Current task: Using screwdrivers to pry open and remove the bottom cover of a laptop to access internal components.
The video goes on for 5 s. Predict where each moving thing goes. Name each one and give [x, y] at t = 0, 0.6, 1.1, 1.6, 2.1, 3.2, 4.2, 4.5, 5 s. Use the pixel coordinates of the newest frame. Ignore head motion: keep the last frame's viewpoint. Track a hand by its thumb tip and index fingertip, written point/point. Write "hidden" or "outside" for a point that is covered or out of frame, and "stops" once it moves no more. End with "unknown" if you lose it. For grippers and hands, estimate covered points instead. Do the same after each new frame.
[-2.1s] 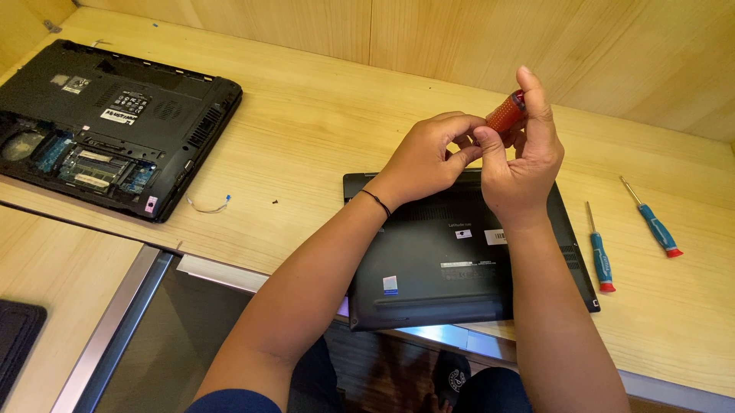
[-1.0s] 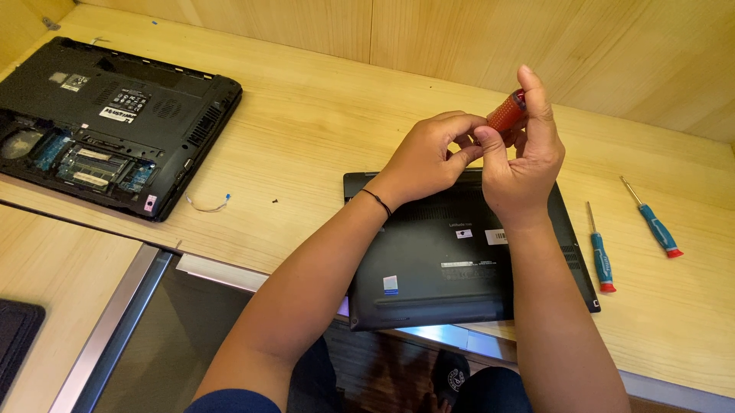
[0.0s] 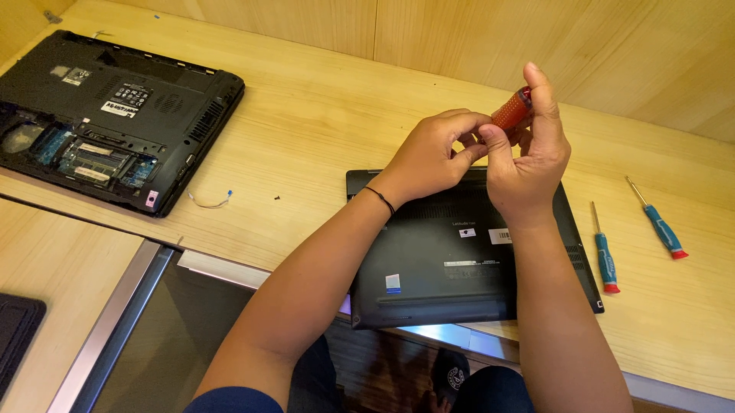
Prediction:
red tester screwdriver: [503, 119] [504, 119] [505, 118] [505, 118] [505, 119] [490, 118] [480, 117] stops
teal precision screwdriver with red cap: [658, 221] [658, 221] [658, 221] [658, 221] [658, 221] [653, 217] [516, 176] [513, 174] [511, 173]
left hand: [488, 148]/[499, 135] [485, 149]/[499, 134] [487, 148]/[502, 132] [487, 148]/[499, 133] [487, 149]/[502, 135] [479, 146]/[494, 122] [475, 143]/[484, 122] stops
right hand: [487, 121]/[529, 73] [487, 122]/[531, 72] [487, 121]/[531, 72] [489, 121]/[531, 72] [488, 123]/[530, 71] [651, 226]/[661, 222] [512, 184]/[521, 171] [512, 178]/[514, 169] [507, 177]/[509, 168]

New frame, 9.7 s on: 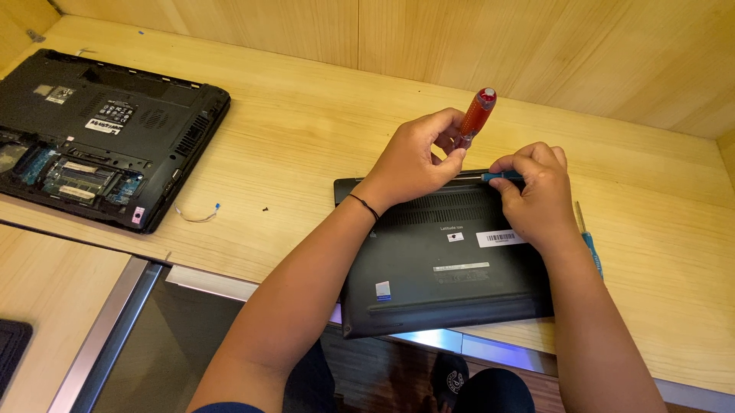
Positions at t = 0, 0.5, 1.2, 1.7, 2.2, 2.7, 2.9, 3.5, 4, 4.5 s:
red tester screwdriver: [469, 130] [470, 130] [469, 130] [469, 130] [466, 127] [463, 125] [463, 125] [393, 127] [396, 135] [378, 148]
teal precision screwdriver with red cap: [493, 177] [492, 177] [491, 178] [490, 179] [489, 180] [500, 173] [515, 167] [580, 187] [580, 179] [590, 315]
left hand: [463, 156]/[472, 132] [464, 156]/[473, 133] [464, 155]/[473, 133] [463, 156]/[472, 134] [460, 153]/[470, 129] [461, 150]/[469, 126] [458, 150]/[468, 128] [369, 135]/[384, 131] [384, 143]/[387, 128] [389, 266]/[387, 215]
right hand: [492, 181]/[493, 173] [491, 181]/[493, 174] [491, 182]/[492, 174] [491, 184]/[491, 175] [489, 185]/[490, 177] [498, 177]/[499, 170] [516, 173]/[516, 162] [599, 183]/[599, 177] [582, 187]/[585, 184] [577, 315]/[588, 296]

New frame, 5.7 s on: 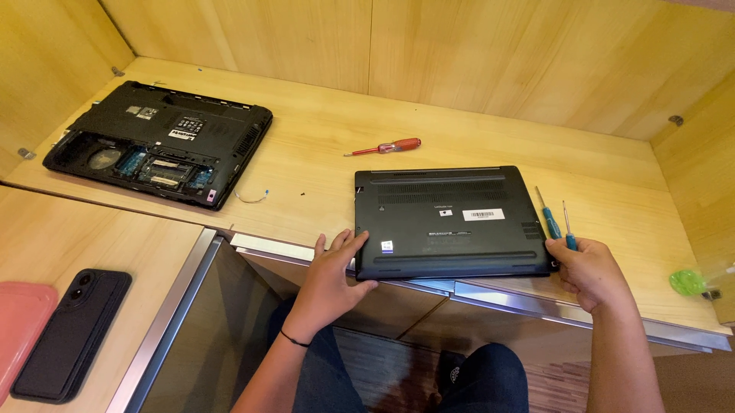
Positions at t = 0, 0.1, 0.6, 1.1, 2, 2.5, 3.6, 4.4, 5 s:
black Dell laptop: [448, 221] [446, 223] [451, 219] [447, 210] [438, 200] [434, 196] [432, 196] [427, 197] [437, 200]
teal precision screwdriver with red cap: [571, 240] [568, 243] [568, 275] [542, 276] [468, 205] [421, 207] [388, 205] [414, 192] [571, 252]
left hand: [376, 286]/[367, 234] [379, 283]/[368, 233] [389, 246]/[373, 218] [397, 184]/[369, 169] [366, 200]/[361, 184] [369, 207]/[360, 182] [350, 191]/[366, 185] [347, 189]/[364, 190] [364, 219]/[363, 201]
right hand: [548, 239]/[561, 251] [548, 244]/[566, 259] [526, 275]/[542, 264] [528, 275]/[537, 266] [473, 223]/[511, 196] [425, 213]/[458, 197] [413, 231]/[401, 227] [438, 216]/[419, 225] [586, 247]/[632, 234]

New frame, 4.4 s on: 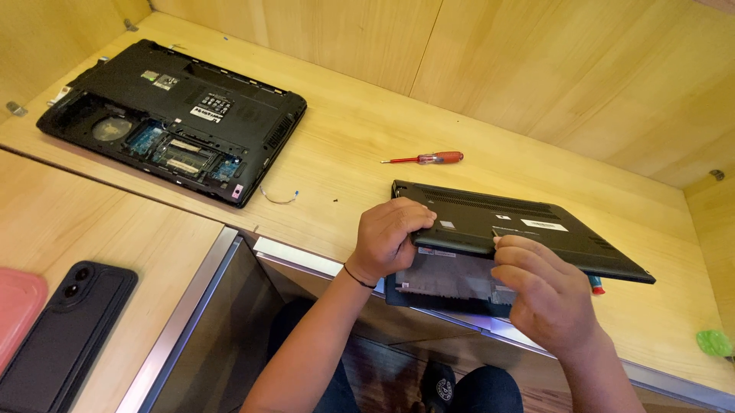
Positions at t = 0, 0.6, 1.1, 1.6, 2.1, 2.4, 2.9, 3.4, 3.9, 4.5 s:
black Dell laptop: [496, 239] [511, 242] [525, 251] [528, 248] [513, 231] [522, 231] [520, 229] [525, 240] [524, 251] [505, 256]
teal precision screwdriver with red cap: [497, 239] [644, 321] [604, 341] [573, 338] [553, 328] [552, 325] [569, 332] [655, 341] [654, 369] [597, 360]
left hand: [413, 219]/[431, 223] [435, 261]/[428, 235] [447, 248]/[435, 222] [451, 208]/[437, 193] [442, 157]/[430, 143] [433, 161]/[434, 141] [432, 165]/[441, 156] [439, 207]/[434, 198] [431, 275]/[419, 268] [415, 306]/[412, 301]
right hand: [525, 272]/[498, 276] [667, 321]/[717, 314] [599, 336]/[626, 354] [569, 335]/[567, 331] [555, 334]/[552, 331] [554, 336]/[554, 328] [564, 336]/[567, 320] [659, 352]/[673, 346] [688, 378]/[692, 361] [618, 351]/[639, 333]

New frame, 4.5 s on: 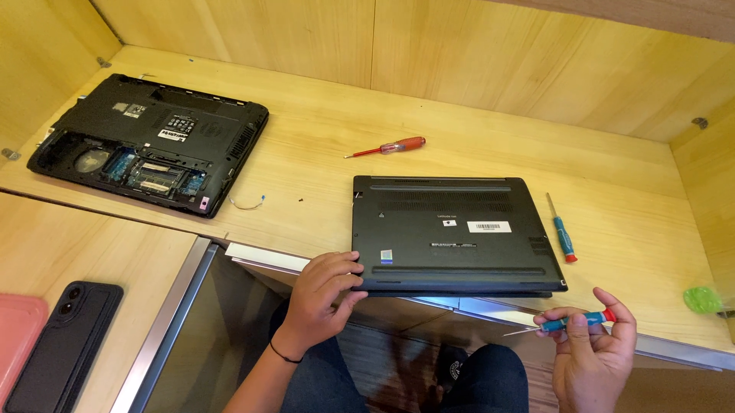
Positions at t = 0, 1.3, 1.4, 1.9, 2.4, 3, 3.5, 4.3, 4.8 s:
teal precision screwdriver with red cap: [559, 325] [566, 331] [572, 330] [591, 329] [584, 330] [580, 324] [587, 328] [570, 312] [580, 328]
left hand: [366, 290]/[361, 284] [466, 283]/[472, 269] [490, 273]/[496, 260] [485, 210]/[485, 190] [486, 210]/[486, 189] [482, 211]/[487, 188] [480, 210]/[486, 190] stops
right hand: [577, 313]/[598, 294] [574, 343]/[573, 332] [583, 344]/[578, 326] [606, 342]/[597, 326] [597, 345]/[589, 329] [595, 358]/[581, 329] [603, 346]/[589, 329] [585, 331]/[570, 318] [596, 348]/[581, 332]

